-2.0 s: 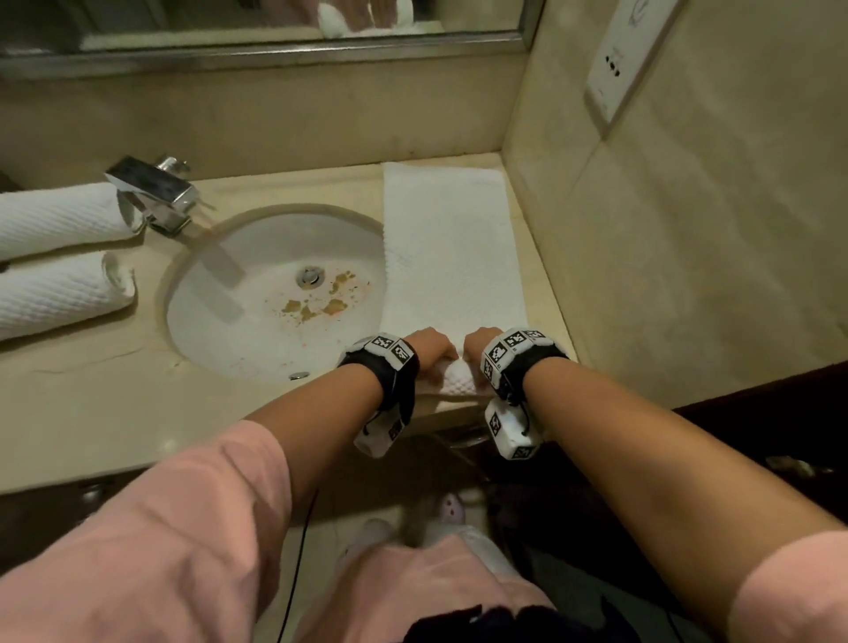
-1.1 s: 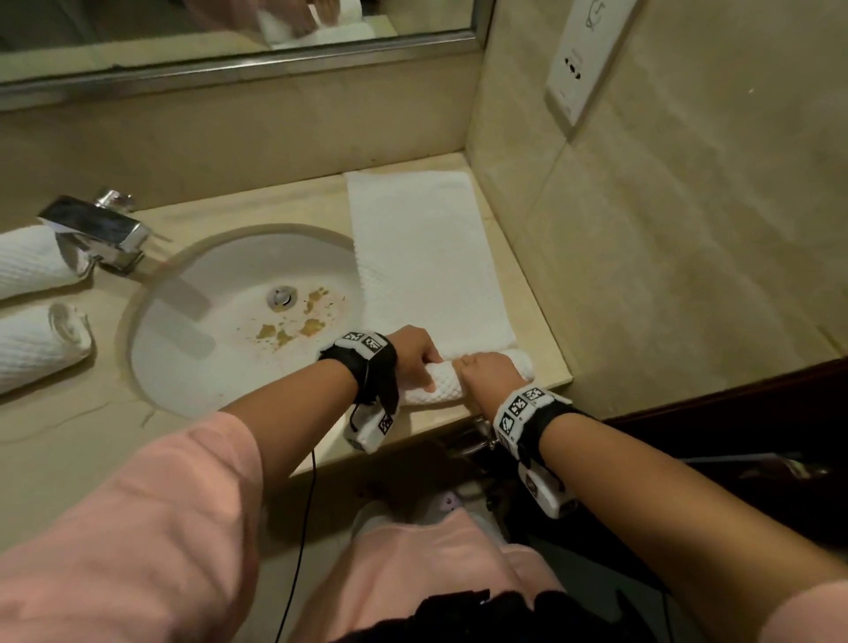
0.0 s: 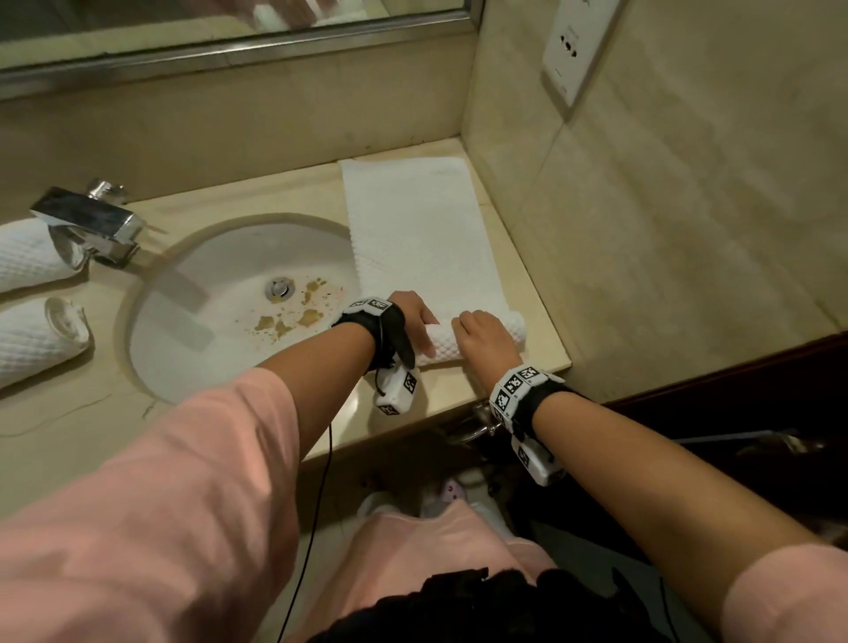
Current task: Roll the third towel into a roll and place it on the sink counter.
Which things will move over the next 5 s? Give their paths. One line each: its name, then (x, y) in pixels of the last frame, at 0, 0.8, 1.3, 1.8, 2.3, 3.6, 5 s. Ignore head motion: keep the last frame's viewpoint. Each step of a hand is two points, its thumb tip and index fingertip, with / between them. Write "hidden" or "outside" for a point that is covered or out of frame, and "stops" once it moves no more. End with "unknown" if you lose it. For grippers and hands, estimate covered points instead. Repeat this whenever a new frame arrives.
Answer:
white textured towel: (424, 265) (419, 257) (419, 254) (423, 260) (425, 264) (428, 255) (421, 242)
left hand: (438, 360)/(442, 339) (427, 330)/(432, 321) (437, 335)/(431, 318) (422, 324)/(431, 314) (435, 336)/(433, 312) (422, 308)/(426, 301) (438, 284)/(430, 266)
right hand: (484, 366)/(468, 346) (462, 314)/(461, 306) (478, 352)/(455, 313) (468, 331)/(469, 322) (484, 348)/(469, 312) (468, 309)/(455, 278) (453, 282)/(453, 276)

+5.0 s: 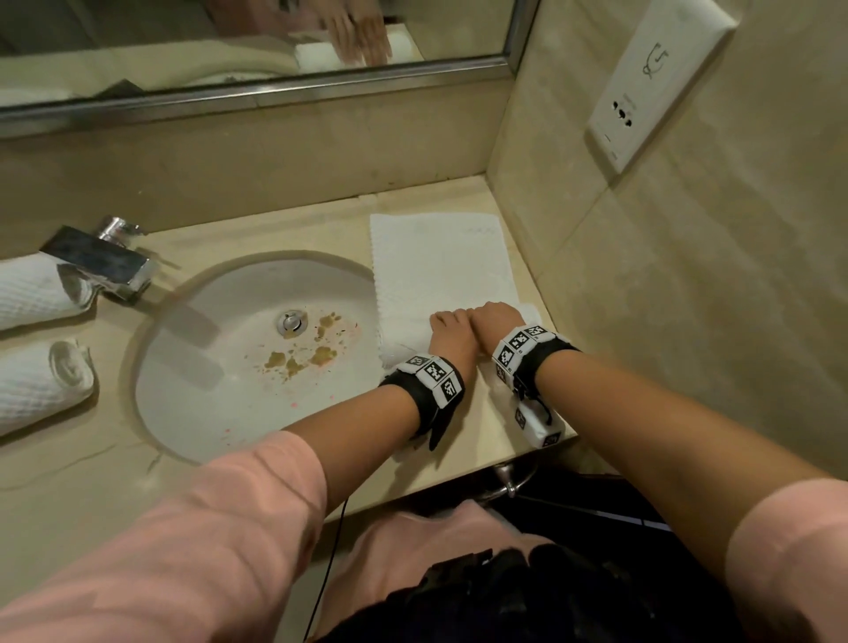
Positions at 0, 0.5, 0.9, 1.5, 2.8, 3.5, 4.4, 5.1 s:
white textured towel: (445, 292) (449, 290) (450, 293) (449, 286) (442, 269) (445, 269) (447, 264) (443, 259)
left hand: (463, 338)/(455, 317) (442, 374)/(444, 359) (456, 331)/(454, 331) (443, 330)/(442, 319) (436, 292)/(438, 289) (443, 313)/(435, 297) (428, 308)/(429, 303) (437, 286)/(442, 260)
right hand: (478, 335)/(476, 327) (479, 333)/(473, 303) (493, 358)/(480, 312) (479, 316)/(473, 310) (477, 316)/(472, 300) (481, 312)/(465, 267) (460, 291)/(462, 282) (471, 301)/(465, 267)

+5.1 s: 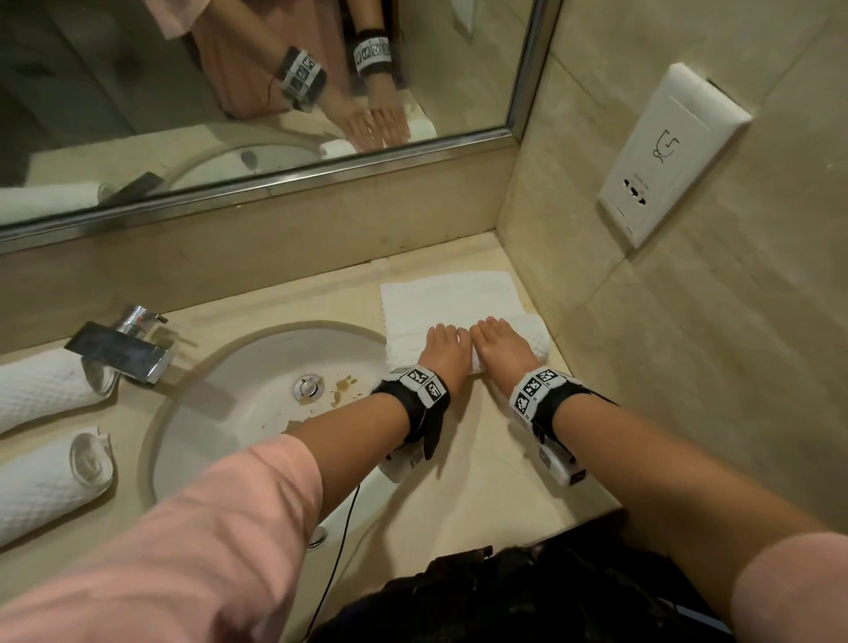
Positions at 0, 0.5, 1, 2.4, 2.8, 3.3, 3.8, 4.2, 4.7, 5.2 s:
white textured towel: (458, 326) (459, 325) (460, 322) (460, 313) (457, 301) (457, 300) (455, 287) stops
left hand: (454, 355)/(457, 327) (454, 349)/(450, 324) (451, 339)/(451, 306) (457, 330)/(453, 293) (451, 311)/(446, 280) (454, 313)/(443, 279) (442, 302)/(440, 272) (446, 281)/(437, 259) (421, 265)/(427, 259) (419, 272)/(391, 290)
right hand: (489, 368)/(481, 333) (483, 348)/(475, 321) (481, 332)/(468, 308) (474, 335)/(465, 291) (473, 329)/(462, 285) (467, 305)/(459, 273) (468, 302)/(460, 264) (461, 285)/(456, 255) (500, 283)/(496, 270) (495, 266)/(508, 296)

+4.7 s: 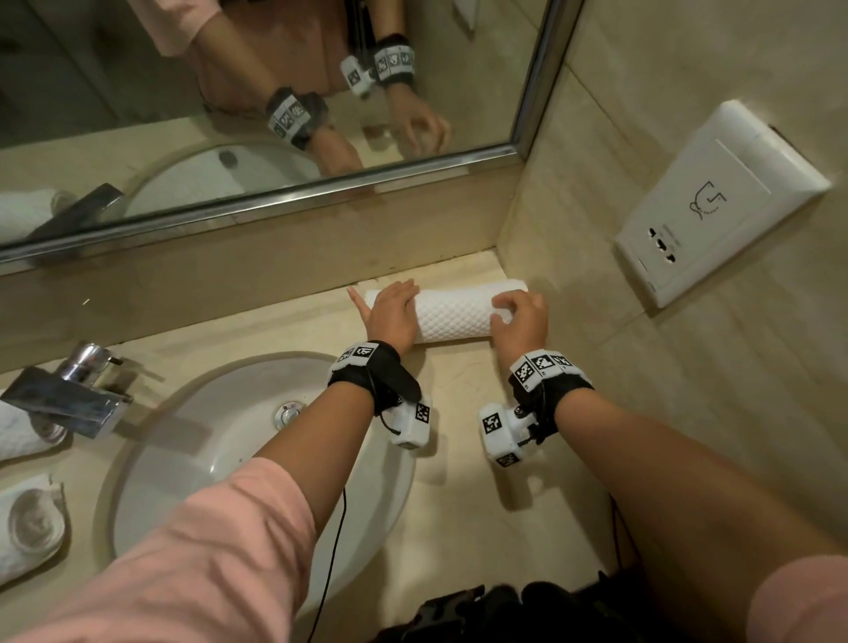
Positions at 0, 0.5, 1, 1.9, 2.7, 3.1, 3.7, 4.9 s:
white textured towel: (448, 313) (448, 316) (448, 314) (378, 392) outside outside outside outside
rolled white towel: (29, 528) (29, 528) (29, 528) (29, 528) (29, 528) (29, 528) (29, 528) outside
rolled white towel: (26, 431) (26, 431) (26, 431) (26, 431) (26, 431) (26, 431) (26, 431) outside
left hand: (411, 296)/(419, 288) (409, 304)/(379, 318) (409, 311)/(397, 321) (317, 379)/(323, 370) outside outside outside outside
right hand: (499, 318)/(495, 303) (494, 299)/(508, 327) (501, 289)/(496, 310) (453, 377)/(445, 390) outside/(153, 625) outside outside outside

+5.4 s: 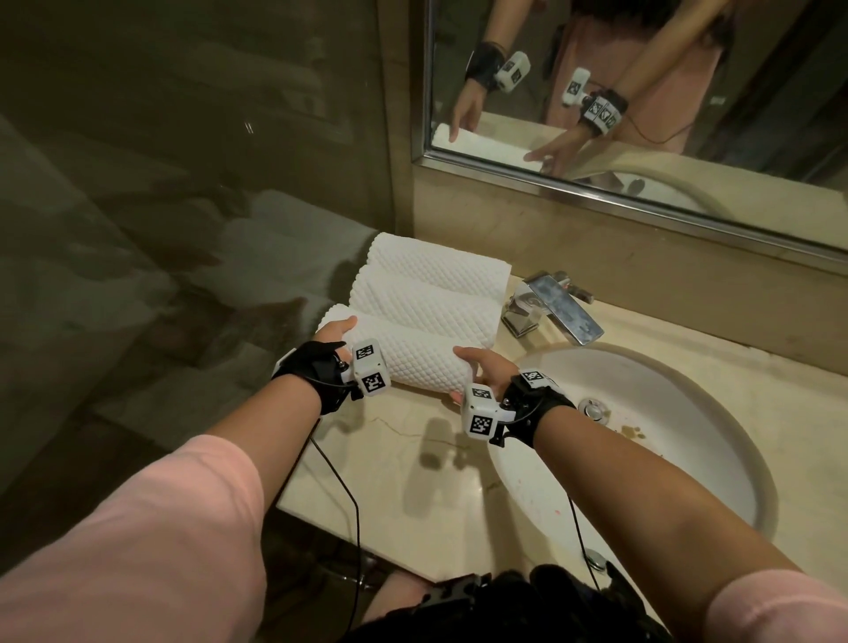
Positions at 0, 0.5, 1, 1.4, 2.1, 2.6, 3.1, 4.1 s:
rolled white towel: (427, 309) (431, 294) (431, 294) (431, 294) (431, 294) (426, 292) stops
left hand: (359, 318)/(353, 336) (368, 302)/(363, 322) (370, 305)/(371, 327) (361, 309)/(367, 329) (357, 312)/(357, 329) (358, 318)/(357, 323) (355, 315)/(351, 324) (362, 333)/(364, 346)
right hand: (445, 356)/(461, 359) (462, 320)/(465, 340) (462, 341)/(477, 355) (470, 342)/(487, 350) (462, 328)/(475, 318) (473, 291)/(497, 293) (466, 284)/(488, 283) (459, 345)/(459, 361)

